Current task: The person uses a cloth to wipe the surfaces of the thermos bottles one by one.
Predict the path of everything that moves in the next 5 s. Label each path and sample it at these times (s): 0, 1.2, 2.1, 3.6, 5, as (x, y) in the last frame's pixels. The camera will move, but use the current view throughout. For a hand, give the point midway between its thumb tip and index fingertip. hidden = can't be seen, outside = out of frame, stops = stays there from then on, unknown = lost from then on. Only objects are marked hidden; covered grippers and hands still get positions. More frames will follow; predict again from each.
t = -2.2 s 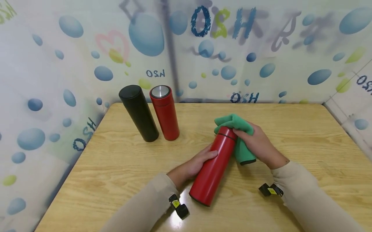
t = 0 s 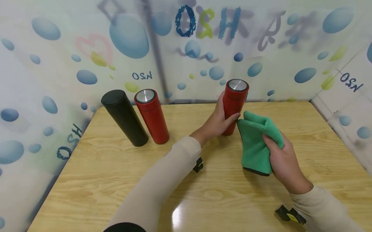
red thermos bottle: (153, 117) (153, 117) (158, 122) (208, 165) (202, 162)
green cloth with black trim: (257, 142) (248, 162) (244, 163) (219, 147) (212, 172)
left hand: (231, 101) (149, 124) (158, 118) (206, 148) (198, 143)
right hand: (257, 125) (245, 140) (238, 143) (214, 147) (201, 191)

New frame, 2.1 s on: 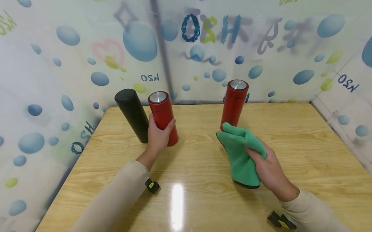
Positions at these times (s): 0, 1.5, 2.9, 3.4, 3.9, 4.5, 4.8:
red thermos bottle: (164, 119) (210, 157) (205, 156) (204, 156) (207, 159) stops
green cloth with black trim: (242, 154) (220, 140) (214, 163) (214, 174) (214, 161) (214, 151) (217, 148)
left hand: (164, 115) (208, 142) (201, 138) (201, 140) (205, 142) (205, 146) (206, 145)
right hand: (237, 136) (215, 140) (203, 181) (202, 194) (203, 177) (208, 164) (210, 159)

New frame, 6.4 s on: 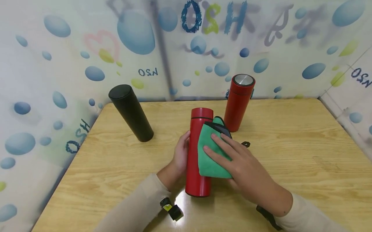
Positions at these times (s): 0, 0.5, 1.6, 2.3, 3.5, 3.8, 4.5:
red thermos bottle: (199, 153) (195, 146) (202, 149) (191, 141) (207, 151) (207, 151) (206, 154)
green cloth with black trim: (216, 149) (211, 157) (216, 155) (213, 161) (224, 151) (230, 149) (242, 144)
left hand: (195, 135) (188, 127) (191, 127) (180, 123) (208, 136) (210, 137) (216, 146)
right hand: (210, 162) (208, 168) (212, 156) (209, 164) (220, 148) (226, 141) (236, 132)

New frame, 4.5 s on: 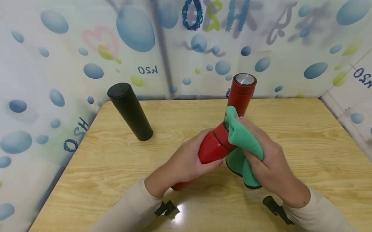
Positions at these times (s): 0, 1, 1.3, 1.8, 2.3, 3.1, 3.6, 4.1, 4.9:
red thermos bottle: (206, 155) (206, 158) (205, 154) (208, 155) (198, 150) (180, 133) (177, 131) (179, 129) (201, 104)
green cloth with black trim: (244, 145) (243, 147) (244, 147) (247, 145) (234, 148) (213, 180) (209, 180) (217, 177) (232, 171)
left hand: (216, 147) (217, 151) (215, 146) (217, 148) (199, 128) (169, 112) (163, 111) (170, 114) (200, 94)
right hand: (237, 133) (235, 136) (237, 137) (241, 132) (232, 139) (214, 151) (214, 155) (220, 155) (236, 153)

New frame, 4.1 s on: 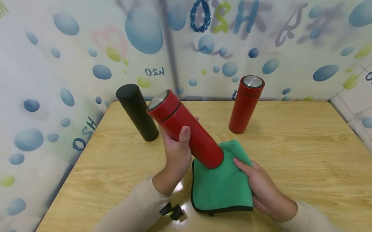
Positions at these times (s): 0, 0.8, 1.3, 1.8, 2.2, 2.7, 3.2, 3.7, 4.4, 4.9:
red thermos bottle: (187, 130) (207, 106) (212, 105) stops
black thermos bottle: (138, 113) (138, 113) (138, 113) (138, 113) (138, 113) (139, 113) (147, 127) (184, 155) (223, 174) (219, 171)
green cloth with black trim: (223, 179) (238, 174) (241, 169) (242, 171) (235, 166) (230, 165) (235, 159) (239, 154) (240, 150) (230, 152)
left hand: (178, 115) (206, 96) (212, 95) (189, 108) (134, 112) (135, 103) (142, 111) (178, 131) (223, 145) (216, 142)
right hand: (227, 157) (243, 155) (246, 150) (248, 151) (241, 146) (233, 146) (238, 143) (243, 139) (236, 146) (221, 163)

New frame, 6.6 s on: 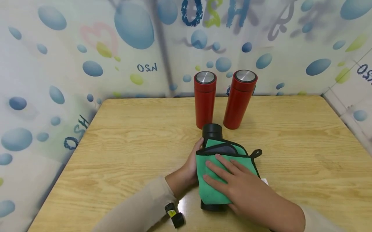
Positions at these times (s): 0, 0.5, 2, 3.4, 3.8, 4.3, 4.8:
green cloth with black trim: (224, 171) (224, 163) (228, 158) (224, 169) (223, 165) (224, 158) (225, 154)
right hand: (209, 188) (211, 178) (216, 174) (213, 187) (211, 182) (214, 175) (215, 171)

